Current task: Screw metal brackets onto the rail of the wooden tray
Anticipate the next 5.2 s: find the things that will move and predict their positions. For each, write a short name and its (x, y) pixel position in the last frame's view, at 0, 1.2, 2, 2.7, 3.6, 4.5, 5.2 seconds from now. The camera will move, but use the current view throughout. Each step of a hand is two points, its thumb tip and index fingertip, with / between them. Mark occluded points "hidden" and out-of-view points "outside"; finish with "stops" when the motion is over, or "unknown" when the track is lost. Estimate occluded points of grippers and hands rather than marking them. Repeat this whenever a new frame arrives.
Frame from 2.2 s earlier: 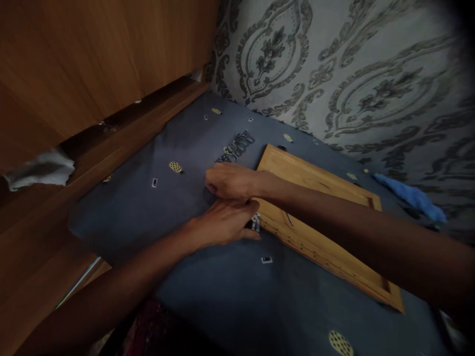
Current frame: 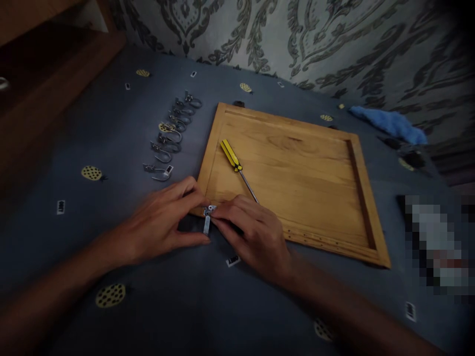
yellow and black screwdriver: (238, 168) (243, 165) (255, 192) (280, 195) (273, 200) (300, 204) (283, 202)
right hand: (214, 214)/(210, 220) (237, 168)/(234, 148) (257, 205)/(245, 180) (279, 196)/(266, 189) (245, 206)/(248, 203) (284, 228)/(261, 189) (272, 223)/(251, 204)

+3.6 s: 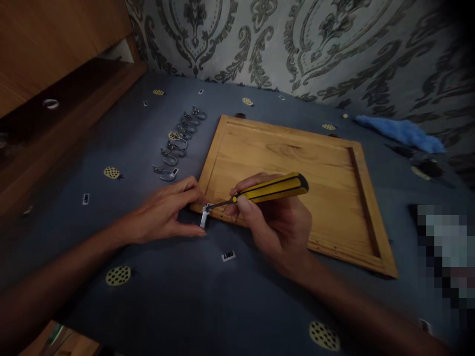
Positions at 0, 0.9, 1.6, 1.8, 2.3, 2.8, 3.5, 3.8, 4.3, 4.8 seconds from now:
yellow and black screwdriver: (256, 193) (261, 185) (254, 188) (251, 188) (250, 188) (246, 189) (229, 186) (224, 186) (230, 183) (225, 187)
right hand: (233, 198)/(235, 195) (242, 198)/(238, 178) (237, 197)/(235, 194) (232, 194)/(235, 195) (235, 197)/(234, 195) (225, 197)/(230, 196) (199, 192)/(216, 193) (194, 200)/(216, 201) (207, 198)/(216, 195) (196, 202)/(209, 199)

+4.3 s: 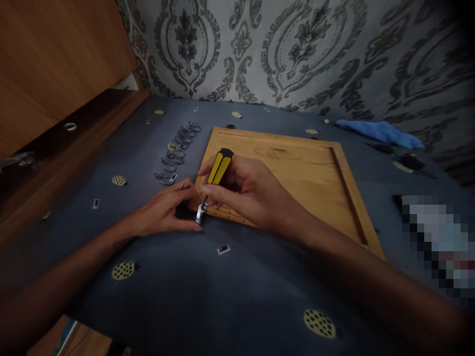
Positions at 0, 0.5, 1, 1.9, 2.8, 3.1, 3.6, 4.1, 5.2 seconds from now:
yellow and black screwdriver: (215, 176) (211, 180) (222, 169) (212, 176) (214, 172) (209, 179) (200, 174) (197, 166) (205, 162)
right hand: (196, 188)/(205, 187) (187, 191)/(200, 193) (199, 176)/(215, 183) (191, 190)/(199, 190) (192, 187)/(201, 183) (190, 194)/(205, 194) (180, 186)/(186, 180) (190, 178)/(176, 159) (184, 174)/(207, 162)

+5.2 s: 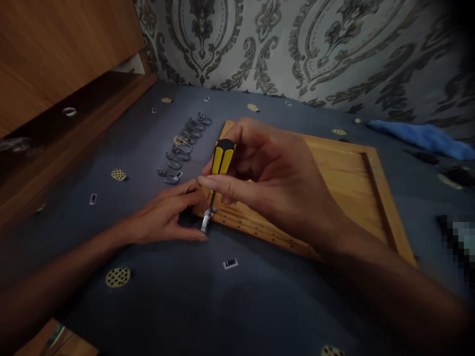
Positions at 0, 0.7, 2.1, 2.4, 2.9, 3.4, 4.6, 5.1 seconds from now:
left hand: (211, 239)/(206, 215) (210, 238)/(204, 215) (212, 239)/(210, 214) (212, 241)/(215, 211) (211, 238)/(206, 216) (210, 239)/(204, 216) (210, 239)/(214, 210) (211, 238)/(214, 208)
right hand: (192, 181)/(222, 167) (186, 185)/(218, 180) (188, 183)/(224, 183) (195, 181)/(222, 187) (190, 194)/(218, 193) (203, 187)/(225, 196) (194, 189)/(209, 188) (190, 197)/(209, 198)

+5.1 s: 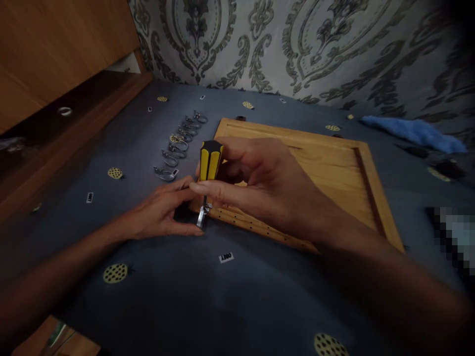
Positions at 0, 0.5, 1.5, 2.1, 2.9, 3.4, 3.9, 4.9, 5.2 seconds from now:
yellow and black screwdriver: (209, 169) (215, 161) (209, 168) (218, 161) (213, 165) (215, 164) (217, 162) (217, 163) (209, 175)
left hand: (206, 232)/(210, 204) (206, 233)/(202, 211) (205, 233)/(208, 206) (206, 233)/(202, 211) (204, 236)/(206, 200) (205, 235)/(206, 205) stops
right hand: (183, 189)/(202, 191) (191, 172)/(201, 177) (189, 183)/(214, 189) (197, 168)/(215, 177) (196, 173)/(217, 181) (195, 172)/(209, 178) (196, 171)/(214, 179) (195, 172)/(217, 180) (195, 185)/(208, 189)

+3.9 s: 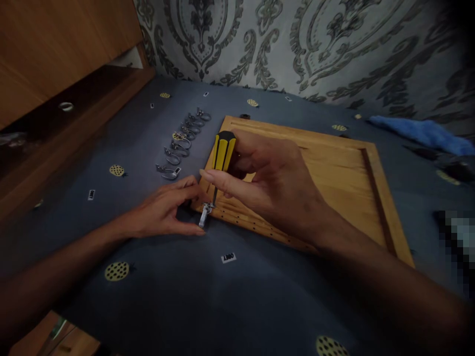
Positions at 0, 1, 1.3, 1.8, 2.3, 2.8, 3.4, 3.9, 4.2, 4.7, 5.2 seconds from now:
yellow and black screwdriver: (222, 161) (223, 162) (214, 175) (217, 158) (218, 161) (218, 158) (212, 166) (217, 169) (215, 169) (235, 151) (226, 160)
right hand: (201, 171)/(218, 179) (200, 171)/(222, 180) (199, 184)/(213, 190) (203, 173)/(201, 160) (199, 169)/(207, 155) (198, 168)/(202, 148) (204, 174)/(185, 132) (187, 180)/(219, 177) (197, 187)/(219, 187) (192, 154)/(239, 156) (189, 170)/(230, 164)

